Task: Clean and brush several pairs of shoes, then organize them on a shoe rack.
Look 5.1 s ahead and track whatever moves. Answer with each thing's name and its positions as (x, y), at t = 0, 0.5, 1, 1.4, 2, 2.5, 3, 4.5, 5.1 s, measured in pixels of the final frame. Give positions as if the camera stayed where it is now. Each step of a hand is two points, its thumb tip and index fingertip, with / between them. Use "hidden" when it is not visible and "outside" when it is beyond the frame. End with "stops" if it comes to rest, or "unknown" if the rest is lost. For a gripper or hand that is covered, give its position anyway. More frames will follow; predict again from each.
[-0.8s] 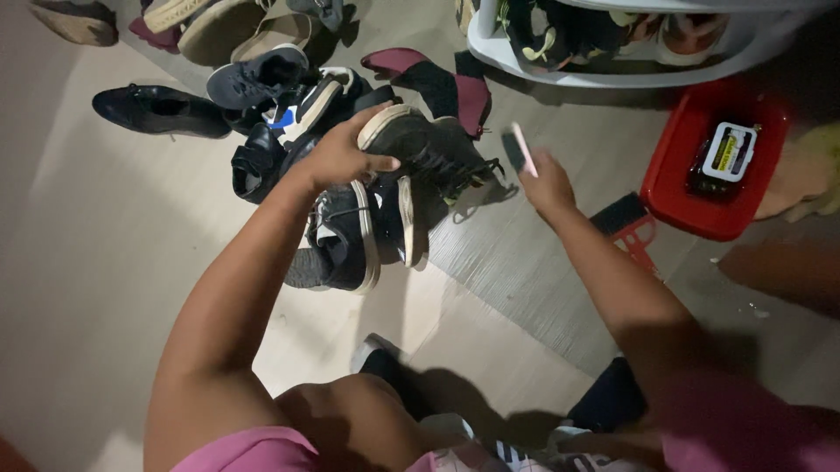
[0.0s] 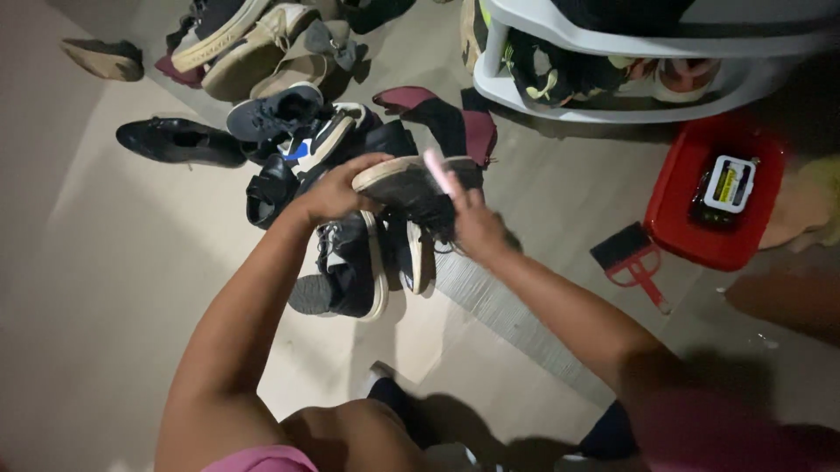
black high-top sneaker with yellow lining: (417, 190) (422, 189) (426, 171) (419, 175) (428, 163) (424, 162) (432, 167) (439, 156) (442, 193)
pink shoe brush: (441, 174) (478, 163) (505, 138) (443, 170) (424, 188) (459, 177) (458, 176) (479, 166) (536, 141)
left hand: (378, 212)/(393, 161) (372, 210)/(389, 161) (386, 177)/(375, 133) (380, 181)/(371, 148) (378, 173)/(390, 173) (379, 173)/(389, 183) (385, 184)/(390, 188) (400, 187)/(390, 160) (378, 218)/(382, 193)
right hand: (459, 215)/(453, 174) (491, 195)/(479, 155) (510, 196)/(515, 155) (472, 195)/(451, 156) (450, 216)/(439, 182) (471, 211)/(471, 173) (476, 210)/(474, 177) (497, 200)/(496, 163) (526, 158)/(527, 175)

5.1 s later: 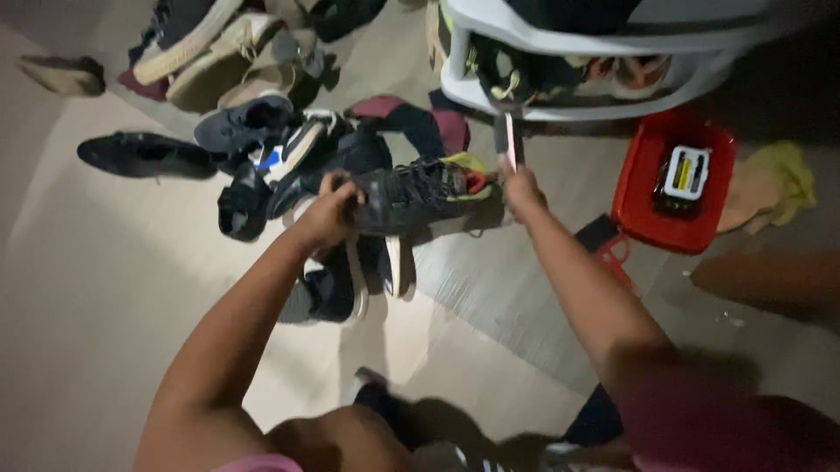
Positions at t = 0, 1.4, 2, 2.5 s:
black high-top sneaker with yellow lining: (420, 195) (414, 202) (410, 147) (498, 217)
pink shoe brush: (509, 142) (458, 169) (504, 225) hidden
left hand: (357, 224)/(360, 198) (363, 210)/(357, 177) (350, 168)/(345, 149) (424, 197)/(434, 197)
right hand: (500, 158)/(502, 175) (474, 190)/(476, 177) (485, 193)/(487, 163) (599, 261)/(556, 161)

